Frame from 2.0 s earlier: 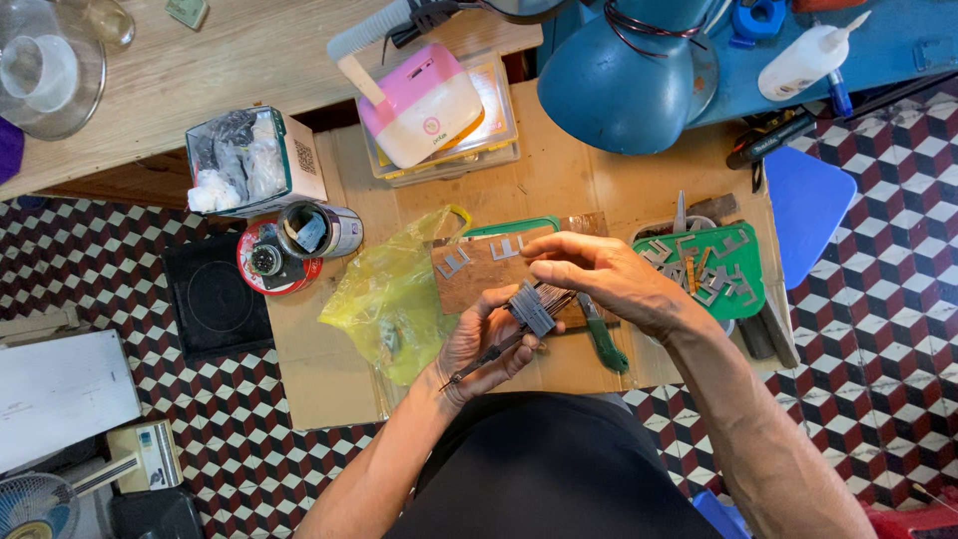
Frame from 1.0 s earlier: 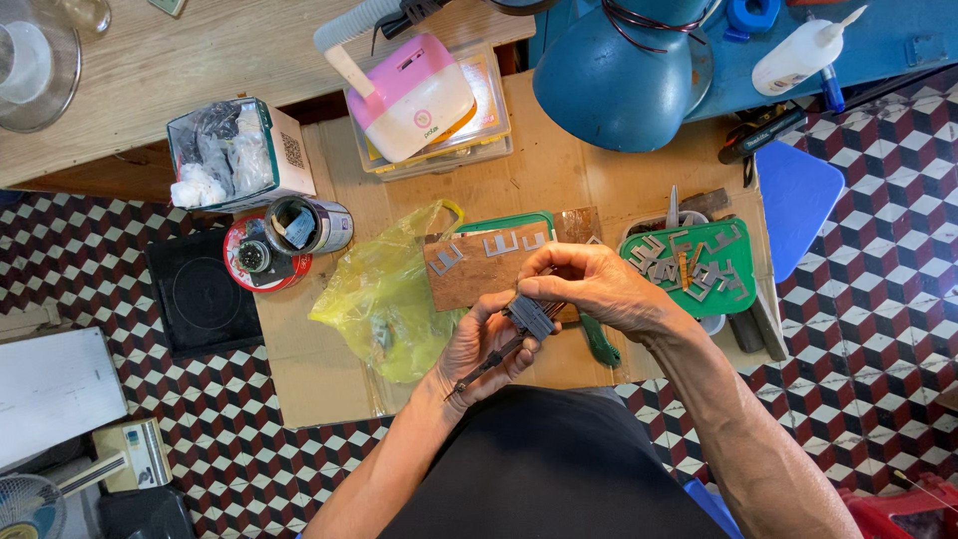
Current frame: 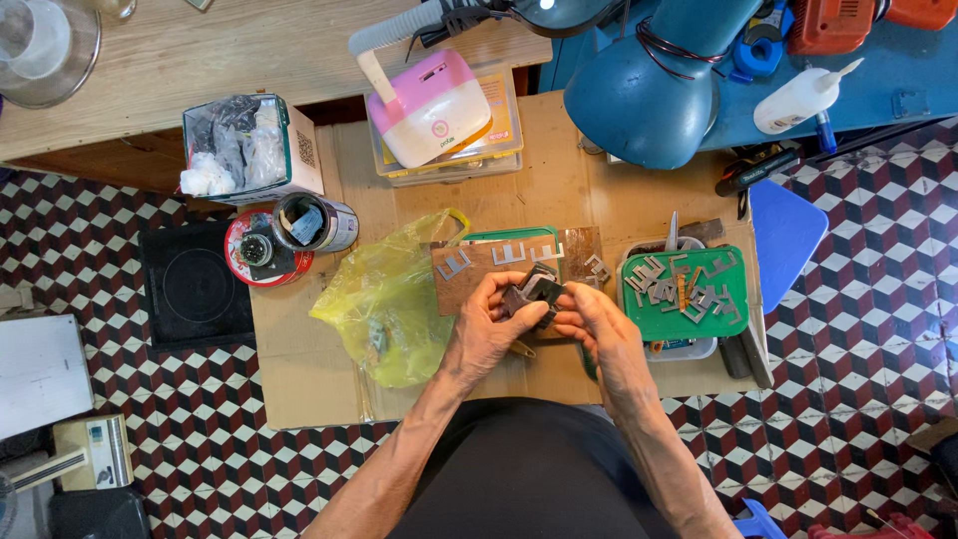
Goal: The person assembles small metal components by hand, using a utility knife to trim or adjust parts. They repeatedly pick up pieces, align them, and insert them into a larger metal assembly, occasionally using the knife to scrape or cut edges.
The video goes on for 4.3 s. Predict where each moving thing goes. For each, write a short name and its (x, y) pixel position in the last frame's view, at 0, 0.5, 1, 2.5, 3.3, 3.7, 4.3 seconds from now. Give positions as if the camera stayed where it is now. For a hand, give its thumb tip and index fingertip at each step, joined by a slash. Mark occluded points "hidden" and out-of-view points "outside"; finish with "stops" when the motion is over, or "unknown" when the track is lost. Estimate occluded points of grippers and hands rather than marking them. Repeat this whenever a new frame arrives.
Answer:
small transformer with laminated metal core: (533, 293) (530, 308) (534, 305) (549, 283) (546, 286) (554, 286) (540, 295)
left hand: (542, 309)/(529, 280) (535, 328)/(523, 274) (539, 327)/(531, 281) (532, 324)/(510, 279) (530, 313)/(533, 313) (538, 312)/(537, 311) (519, 345)/(487, 278)
right hand: (584, 294)/(562, 285) (551, 295)/(547, 288) (555, 295)/(549, 290) (571, 285)/(555, 282) (568, 289)/(549, 274) (574, 294)/(557, 276) (557, 302)/(543, 291)

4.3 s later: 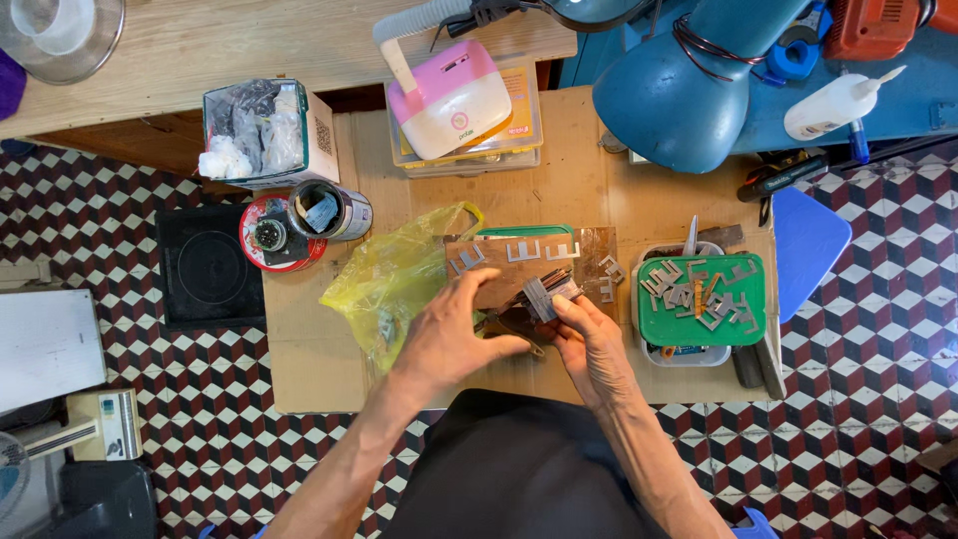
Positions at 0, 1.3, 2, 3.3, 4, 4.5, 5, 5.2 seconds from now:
small transformer with laminated metal core: (548, 295) (501, 301) (500, 305) (513, 288) (515, 286) (584, 265) (605, 237) (602, 235)
E-shaped metal lamination: (563, 250) (563, 250) (539, 240) (534, 242) (545, 255) hidden hidden hidden
left hand: (524, 345)/(495, 276) (506, 319)/(490, 282) (507, 325)/(488, 288) (515, 306)/(505, 268) (520, 306)/(506, 266) (586, 288)/(580, 238) (610, 260)/(598, 211) (607, 255)/(595, 207)
right hand: (564, 303)/(551, 291) (570, 280)/(578, 263) (550, 245)/(555, 239) (536, 237)/(536, 230) (567, 261)/(566, 249) (623, 275)/(612, 264) (632, 254)/(631, 232) (626, 252)/(631, 230)

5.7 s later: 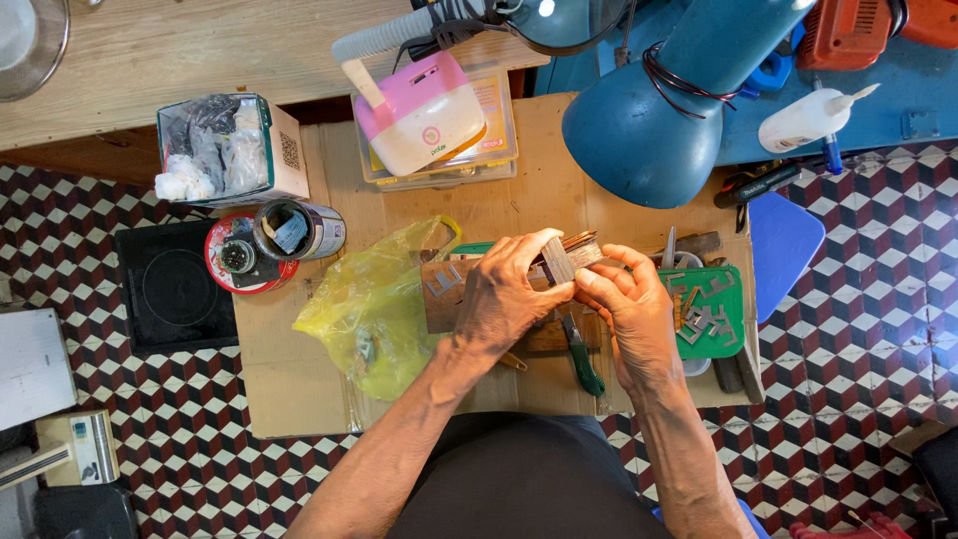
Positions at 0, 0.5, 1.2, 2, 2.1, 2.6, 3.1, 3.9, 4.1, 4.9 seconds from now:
small transformer with laminated metal core: (564, 259) (564, 258) (578, 253) (586, 240) (580, 240) (566, 241) (576, 222) (592, 220) stops
left hand: (572, 286)/(555, 234) (567, 284)/(553, 233) (573, 284)/(561, 221) (565, 225)/(582, 242) (554, 225)/(577, 243) (537, 225)/(580, 248) (562, 196)/(604, 248) (588, 184)/(602, 249) (589, 185)/(600, 252) (587, 182)/(597, 257)
right hand: (590, 277)/(605, 248) (589, 274)/(602, 248) (586, 283)/(609, 228) (624, 250)/(621, 215) (619, 250)/(610, 212) (595, 252)/(598, 202) (604, 224)/(607, 198) (617, 216)/(643, 185) stops

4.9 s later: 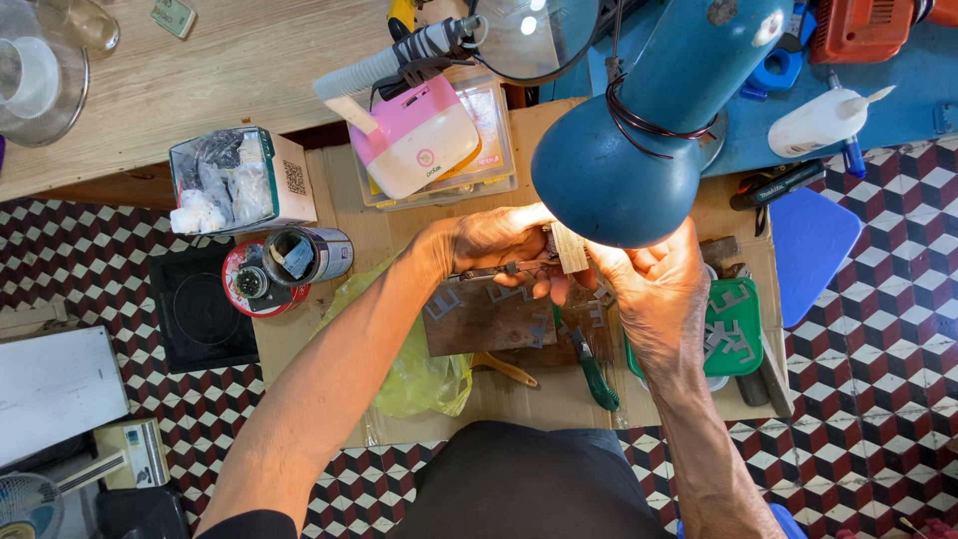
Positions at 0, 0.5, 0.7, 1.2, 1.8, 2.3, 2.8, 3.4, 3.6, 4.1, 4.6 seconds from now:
small transformer with laminated metal core: (572, 249) (571, 248) (570, 247) (534, 253) (535, 284) (581, 266) stops
green utility knife: (590, 370) (590, 370) (590, 370) (590, 370) (593, 371) (626, 357) (615, 343) stops
left hand: (570, 208)/(586, 283) (567, 209)/(585, 281) (567, 212)/(585, 283) (521, 218)/(551, 293) (521, 249)/(552, 320) (568, 229)/(592, 297) (571, 224)/(588, 283) (572, 222)/(589, 284) (573, 223)/(594, 282) (572, 222)/(596, 285) (571, 221)/(590, 290)
right hand: (595, 241)/(623, 209) (596, 243)/(625, 210) (595, 243)/(624, 210) (644, 305)/(650, 281) (586, 384)/(604, 354) (632, 323)/(623, 270) (630, 290)/(604, 249) (629, 288)/(604, 246) (628, 287)/(600, 249) stops

